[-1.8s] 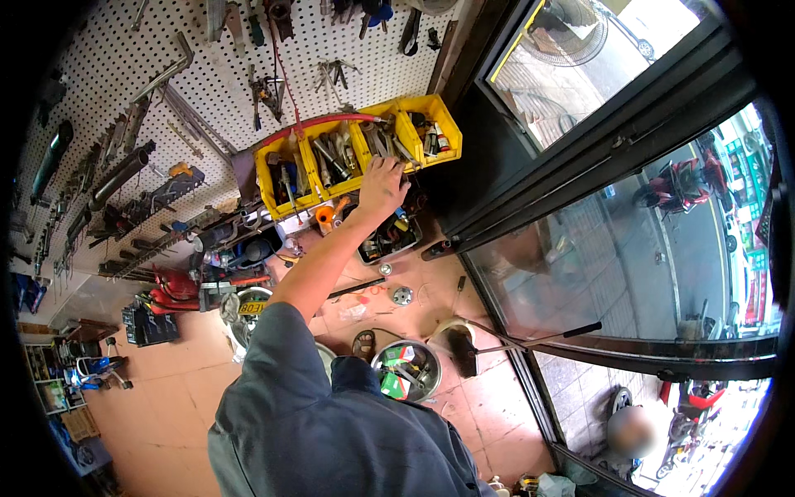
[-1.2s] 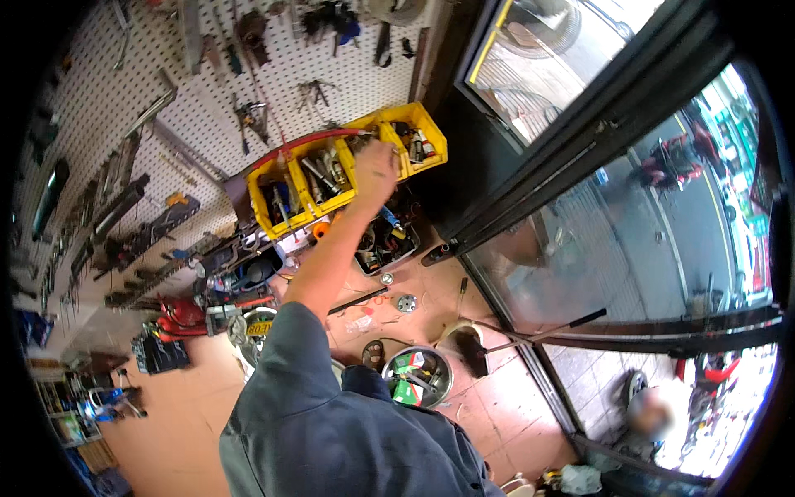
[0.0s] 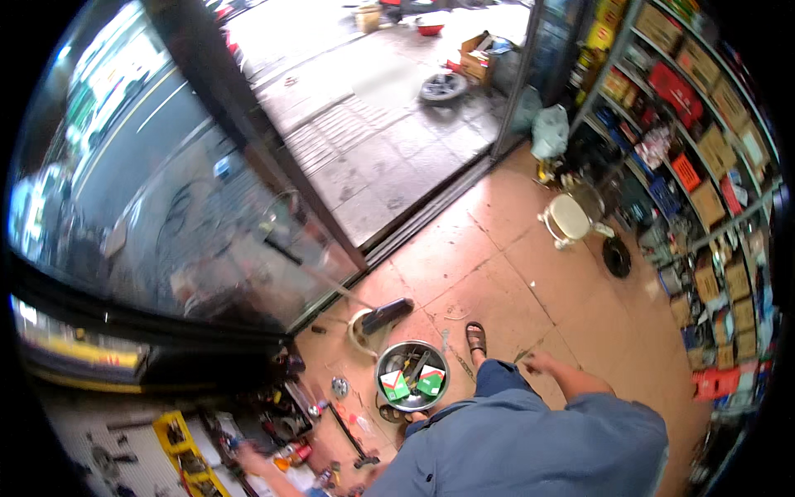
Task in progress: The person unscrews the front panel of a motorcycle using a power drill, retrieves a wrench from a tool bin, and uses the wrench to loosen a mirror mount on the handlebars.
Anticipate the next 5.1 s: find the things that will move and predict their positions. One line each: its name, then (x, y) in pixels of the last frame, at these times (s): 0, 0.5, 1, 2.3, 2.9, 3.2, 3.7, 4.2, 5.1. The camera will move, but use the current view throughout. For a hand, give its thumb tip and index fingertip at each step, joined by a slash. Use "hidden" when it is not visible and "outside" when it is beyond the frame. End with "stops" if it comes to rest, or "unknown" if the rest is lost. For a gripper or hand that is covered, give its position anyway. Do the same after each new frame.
silver open-end wrench: (234, 444) (493, 224) (491, 171) hidden hidden (333, 27) (290, 19) (222, 21) hidden
left hand: (241, 443)/(247, 442) (487, 242)/(486, 239) (459, 181)/(457, 182) (333, 118)/(337, 123) (286, 73)/(287, 77) (280, 77)/(284, 82) (249, 43)/(250, 46) (245, 24)/(246, 27) (219, 27)/(221, 25)
right hand: (522, 360)/(524, 364) (499, 216)/(486, 219) (491, 172)/(487, 181) (386, 28)/(387, 29) (359, 17)/(362, 21) (335, 25)/(340, 27) (290, 17)/(293, 20) (223, 20)/(223, 22) (213, 27)/(212, 27)

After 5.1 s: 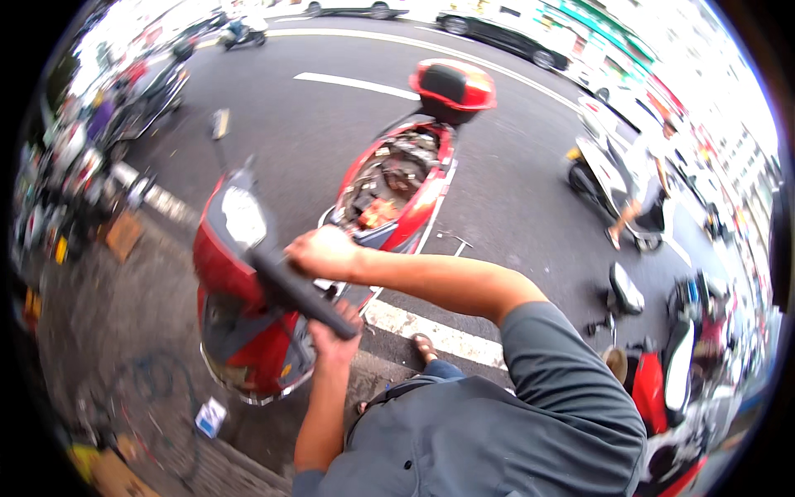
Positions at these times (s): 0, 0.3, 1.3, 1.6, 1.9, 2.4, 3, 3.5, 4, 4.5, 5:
black rear-view mirror: (298, 290) (298, 290) (206, 264) (170, 305) (236, 307) (280, 171) (212, 197) (211, 171) (201, 176) (214, 174) (239, 160)
left hand: (317, 299)/(334, 290) (287, 308)/(310, 307) (211, 384)/(209, 369) (221, 427)/(202, 421) (221, 391)/(217, 377) (253, 304)/(239, 295) (253, 290)/(236, 284) (242, 302)/(226, 293) (239, 306)/(226, 299) (248, 296)/(235, 287) (249, 293)/(237, 284)
right hand: (300, 265)/(304, 260) (268, 200)/(272, 194) (253, 299)/(257, 275) (201, 322)/(187, 275) (237, 309)/(231, 278) (249, 251)/(246, 243) (228, 243)/(230, 245) (216, 254)/(223, 245) (212, 252)/(215, 244) (230, 247)/(226, 243) (237, 233)/(231, 235)

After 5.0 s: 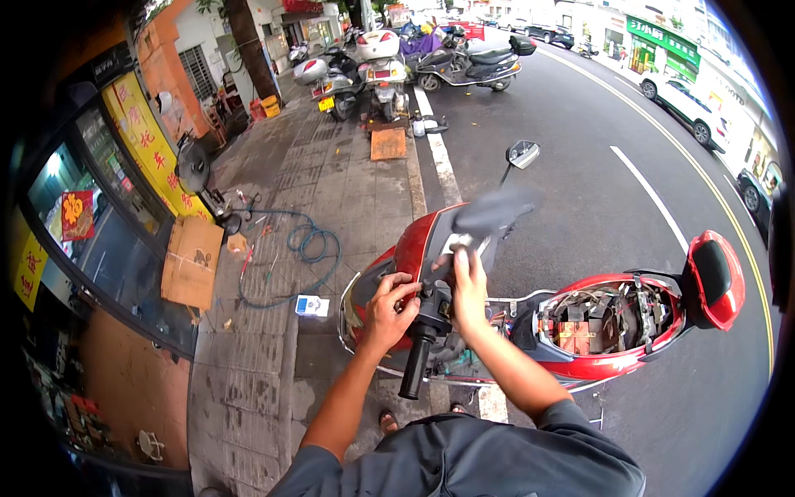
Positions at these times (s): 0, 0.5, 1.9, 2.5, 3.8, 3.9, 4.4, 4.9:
silver open-end wrench: hidden hidden hidden hidden hidden hidden outside (261, 436)
black rear-view mirror: (494, 211) (501, 258) (335, 238) (370, 303) (480, 367) (464, 352) hidden hidden
left hand: (416, 301)/(416, 286) (413, 302)/(414, 289) (418, 295)/(405, 286) (440, 291)/(431, 278) (326, 427)/(326, 428) (327, 467)/(327, 467) outside (247, 402)/(254, 406)
right hand: (450, 257)/(446, 252) (442, 279)/(440, 271) (382, 276)/(394, 260) (412, 299)/(418, 276) (472, 377)/(470, 383) (463, 368)/(466, 374) (483, 390)/(483, 392) (397, 385)/(400, 387)

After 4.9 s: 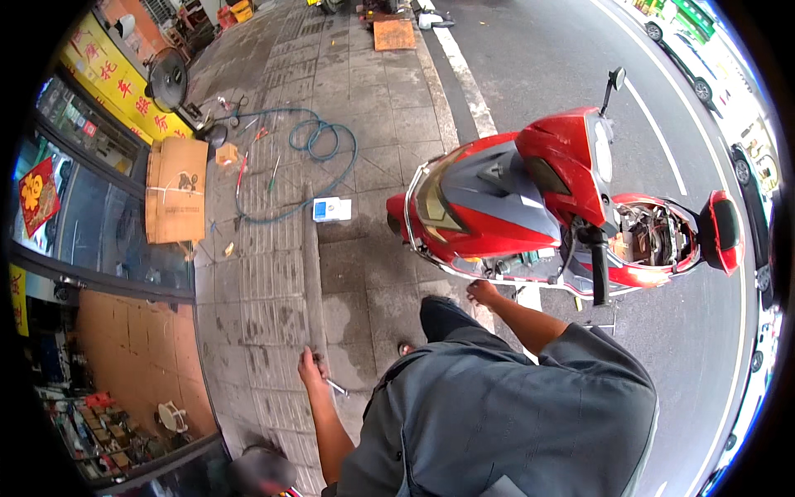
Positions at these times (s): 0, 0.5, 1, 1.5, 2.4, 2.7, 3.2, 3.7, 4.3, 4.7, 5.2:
silver open-end wrench: (334, 386) (300, 232) (358, 111) (527, 95) (582, 120) (578, 117) (536, 87) (545, 68) (555, 94) (550, 93) (542, 96)
left hand: (308, 349)/(315, 350) (261, 204)/(272, 201) (317, 101)/(322, 103) (385, 38)/(386, 43) (568, 82)/(568, 91) (604, 128)/(606, 139) (585, 123)/(578, 133) (543, 79)/(532, 93) (542, 94)/(542, 88) (538, 84)/(528, 78) (523, 81)/(516, 77)
right hand: (467, 290)/(468, 292) (312, 218)/(317, 220) (360, 114)/(358, 123) (518, 94)/(517, 95) (587, 122)/(587, 120) (583, 124)/(584, 120) (535, 85)/(536, 87) (540, 60)/(543, 69) (554, 87)/(554, 96) (550, 83)/(543, 88) (543, 89)/(530, 77)

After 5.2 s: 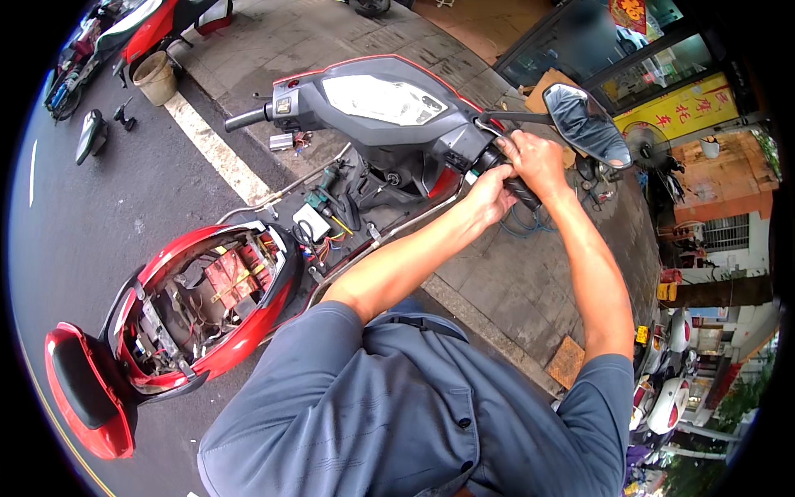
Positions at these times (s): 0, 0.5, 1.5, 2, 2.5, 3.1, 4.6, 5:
silver open-end wrench: (494, 132) (489, 105) (493, 110) (494, 113) (493, 113) (494, 113) (477, 121) (474, 118)
left hand: (514, 168)/(521, 167) (517, 136)/(521, 133) (513, 137)/(521, 141) (515, 140)/(527, 144) (521, 148)/(536, 155) (531, 144)/(545, 149) (518, 146)/(518, 150) (500, 141)/(516, 147)
right hand: (501, 143)/(518, 146) (498, 113)/(514, 112) (511, 117)/(520, 122) (510, 122)/(518, 124) (506, 121)/(518, 133) (500, 121)/(512, 131) (489, 123)/(469, 130) (474, 119)/(482, 137)

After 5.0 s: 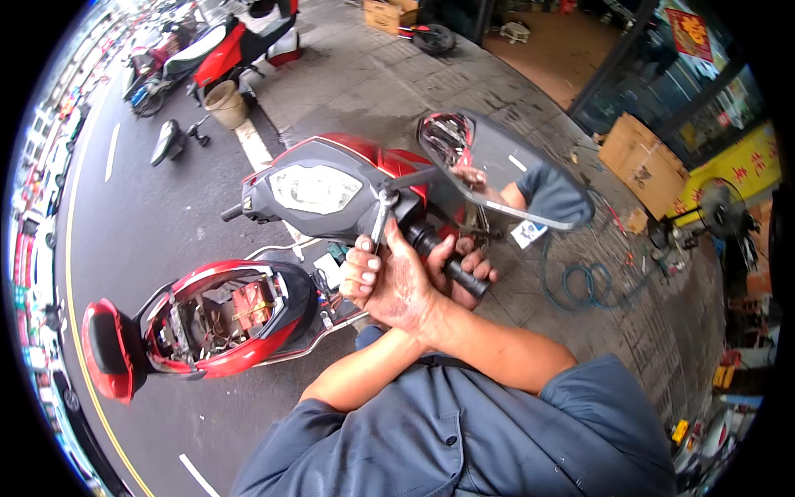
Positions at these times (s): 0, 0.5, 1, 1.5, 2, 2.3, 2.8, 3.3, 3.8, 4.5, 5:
silver open-end wrench: (380, 222) (381, 219) (383, 218) (380, 221) (432, 203) (417, 187) (419, 180) (461, 165) (469, 155) (474, 166) (497, 291)
left hand: (444, 240)/(462, 250) (457, 241)/(464, 256) (456, 240)/(462, 256) (462, 238)/(474, 249) (459, 236)/(483, 236) (464, 231)/(481, 234) (469, 216)/(476, 222) (472, 201)/(491, 214) (472, 202)/(482, 203) (473, 211)/(485, 220) (445, 221)/(472, 233)
right hand: (392, 219)/(373, 252) (389, 220)/(380, 257) (390, 219)/(382, 257) (385, 223)/(366, 258) (457, 206)/(459, 237) (440, 187)/(446, 199) (435, 182)/(456, 195) (470, 161)/(499, 175) (478, 156)/(504, 165) (488, 164)/(514, 179) (501, 296)/(499, 307)

